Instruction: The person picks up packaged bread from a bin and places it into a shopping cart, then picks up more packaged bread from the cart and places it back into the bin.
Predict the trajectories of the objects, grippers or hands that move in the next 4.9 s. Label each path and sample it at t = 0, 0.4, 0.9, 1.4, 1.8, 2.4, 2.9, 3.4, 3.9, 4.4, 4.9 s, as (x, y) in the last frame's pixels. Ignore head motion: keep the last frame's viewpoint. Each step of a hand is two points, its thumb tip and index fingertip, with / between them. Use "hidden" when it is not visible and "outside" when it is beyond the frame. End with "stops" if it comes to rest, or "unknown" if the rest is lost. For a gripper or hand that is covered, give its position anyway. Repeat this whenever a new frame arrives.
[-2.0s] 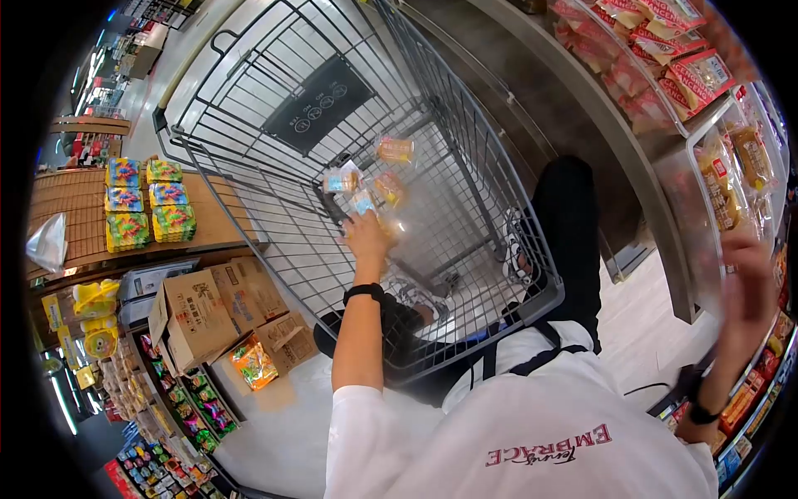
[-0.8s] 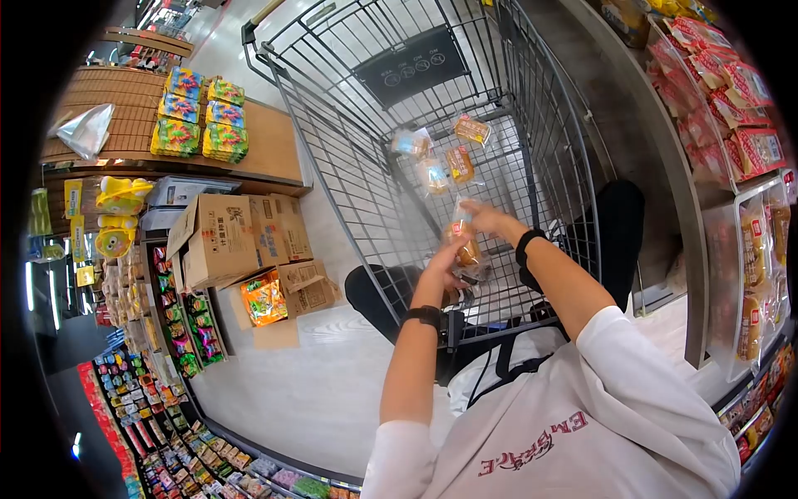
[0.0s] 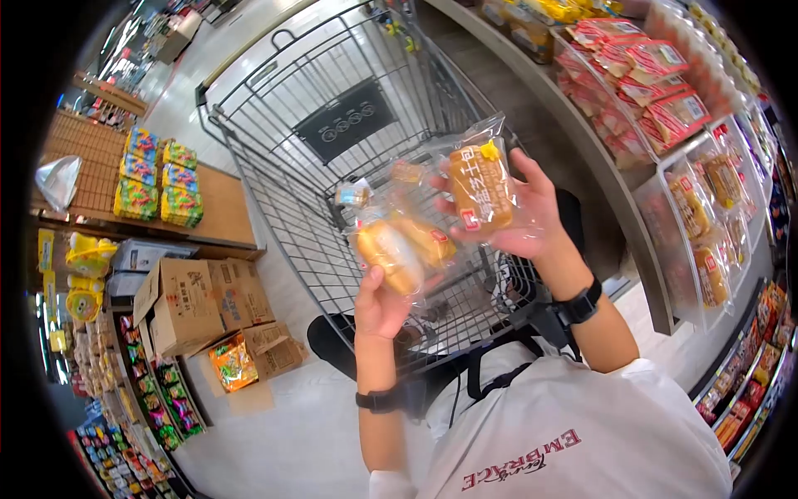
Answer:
packaged cheese bread: (480, 185) (685, 215) (752, 221) (721, 182) (716, 179) (713, 179) (713, 179) (713, 179) (713, 179) hidden hidden
packaged cheese bread: (423, 237) (481, 235) (533, 231) (536, 234) (541, 238) (569, 251) (686, 212) (627, 223) (699, 208) (707, 179) (707, 181)
packaged cheese bread: (389, 254) (435, 255) (489, 245) (490, 250) (485, 253) (499, 260) (590, 293) (565, 274) (590, 262) (578, 234) (644, 272)
left hand: (377, 265)/(398, 226) (422, 275)/(439, 212) (484, 269)/(489, 200) (482, 271)/(493, 205) (469, 275)/(486, 204) (471, 291)/(501, 212) (601, 273)/(616, 225) (532, 284)/(566, 217) (551, 271)/(611, 214) (562, 243)/(592, 204) (622, 297)/(641, 231)
right hand: (517, 146)/(451, 156) (691, 208)/(689, 173) (767, 211)/(778, 216) (734, 210)/(744, 197) (710, 192)/(708, 187) (648, 273)/(648, 205) (665, 243)/(712, 175) (644, 262)/(650, 208) (706, 240)/(735, 201) (708, 199)/(714, 171) (652, 309)/(669, 211)

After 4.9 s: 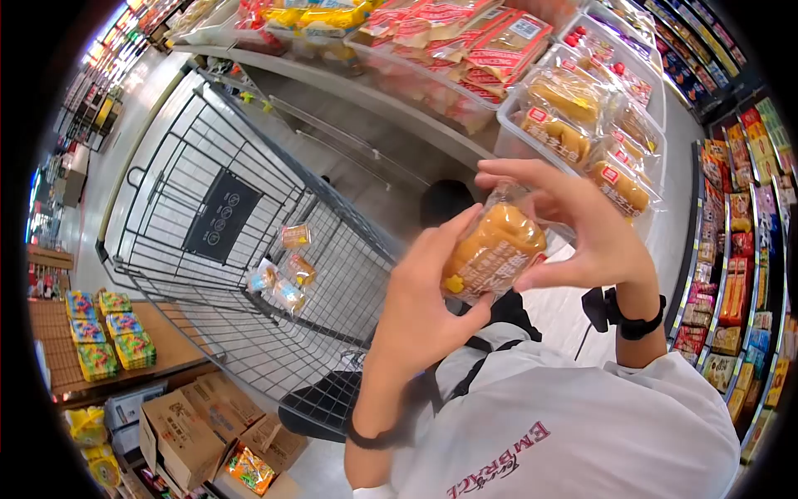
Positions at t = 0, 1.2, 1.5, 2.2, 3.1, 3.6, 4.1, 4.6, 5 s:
packaged cheese bread: (494, 251) hidden hidden hidden hidden hidden hidden (649, 127) (649, 127)
packaged cheese bread: (299, 269) (299, 269) (295, 274) (285, 284) (394, 296) (394, 296) (394, 296) (377, 307) (360, 317)
packaged cheese bread: (261, 277) (261, 277) (261, 277) (259, 267) (355, 271) (350, 270) (350, 270) hidden hidden
packaged cheese bread: (295, 236) (295, 236) (295, 236) (295, 236) (295, 236) (307, 251) (360, 317) (355, 270) (362, 284)
packaged cheese bread: (288, 296) hidden hidden hidden (329, 289) (320, 277) hidden hidden hidden
left hand: (486, 287)/(472, 208) (295, 276)/(270, 272) (294, 257)/(279, 267) (286, 293)/(281, 273) (355, 294)/(354, 261) (310, 256)/(299, 246) (359, 323)/(354, 305) (354, 263)/(352, 256) (356, 277)/(356, 276)
right hand: (522, 286)/(494, 168) (646, 115)/(667, 93) (390, 292)/(377, 266) (383, 262)/(374, 263) (387, 265)/(377, 263) (385, 264)/(378, 261) (385, 277)/(378, 273) (383, 309)/(384, 302) (390, 305)/(396, 302)

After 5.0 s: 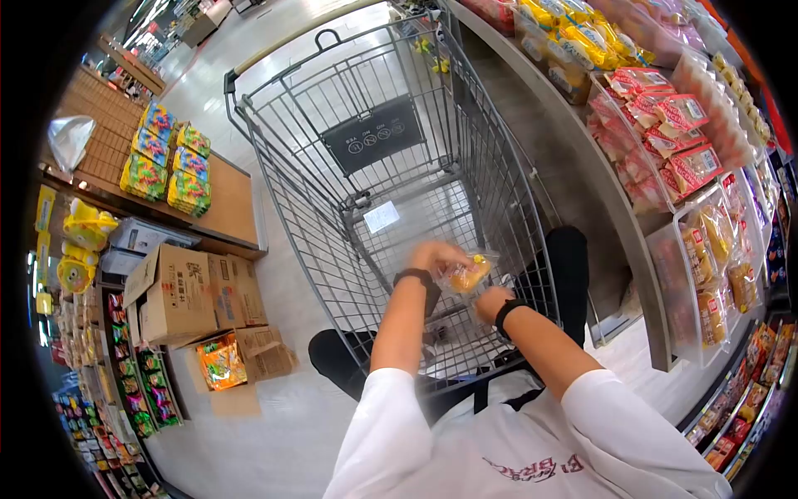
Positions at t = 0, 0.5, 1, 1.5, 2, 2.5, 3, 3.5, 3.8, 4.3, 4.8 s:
packaged cheese bread: (478, 303) (463, 306) (598, 229) (558, 308) (720, 317) (741, 295) stops
packaged cheese bread: hidden hidden hidden hidden hidden hidden hidden (575, 274) (639, 289) (650, 321) (671, 367)
packaged cheese bread: (470, 273) (435, 268) (436, 282) (436, 281) (436, 288) (444, 294) (444, 295) (536, 312) (539, 326) (600, 349) (615, 359)
packaged cheese bread: hidden hidden hidden hidden hidden hidden hidden (541, 330) (539, 350) (627, 359) (652, 369)
left hand: (475, 265)/(466, 263) (433, 262)/(442, 265) (446, 273)/(435, 275) (446, 275)/(440, 276) (439, 279)/(434, 279) (450, 286)/(442, 286) (448, 289)/(438, 289) (497, 300)/(501, 306) (489, 324)/(534, 320) (535, 336)/(603, 309) (579, 340)/(624, 310)
right hand: (482, 306)/(486, 307) (486, 329)/(467, 307) (592, 283)/(607, 272) (580, 345)/(555, 303) (710, 337)/(728, 287) (744, 312)/(754, 311) (765, 320)/(780, 324) (590, 320)/(580, 254) (655, 297)/(620, 260) (626, 348)/(642, 315) (661, 381)/(682, 340)

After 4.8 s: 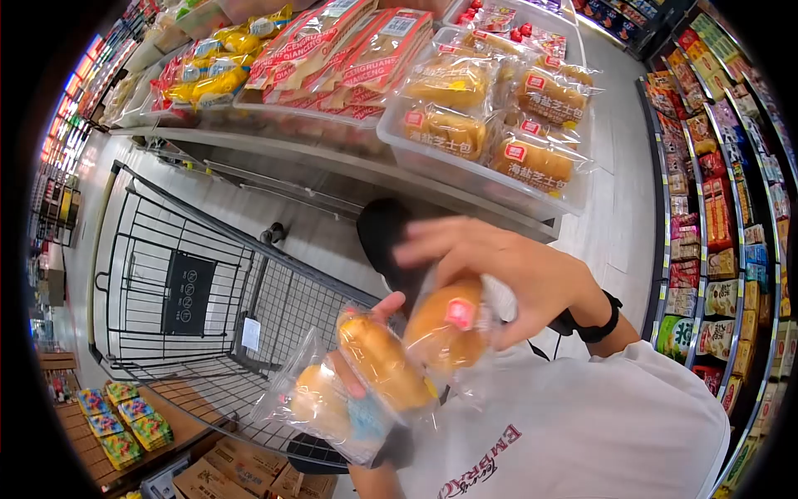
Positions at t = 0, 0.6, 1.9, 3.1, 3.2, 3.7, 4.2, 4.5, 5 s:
packaged cheese bread: (449, 327) (559, 98) (553, 113) stops
packaged cheese bread: (384, 362) (372, 293) (381, 265) (481, 33) stops
packaged cheese bread: (337, 408) (342, 344) (357, 321) (336, 306) (339, 294) (404, 299) (591, 61) (565, 68) (561, 73)
left hand: (334, 375)/(377, 291) (306, 362)/(342, 290) (328, 360)/(334, 284) (310, 374)/(284, 318) (316, 356)/(285, 313) (401, 336)/(352, 279) unknown
right hand: (475, 330)/(436, 285) (568, 118)/(572, 77) (418, 305)/(377, 262) (486, 27)/outside (479, 27)/outside (403, 346)/(358, 270) (610, 54)/(625, 55) (583, 52)/(608, 42) (647, 18)/(646, 6)

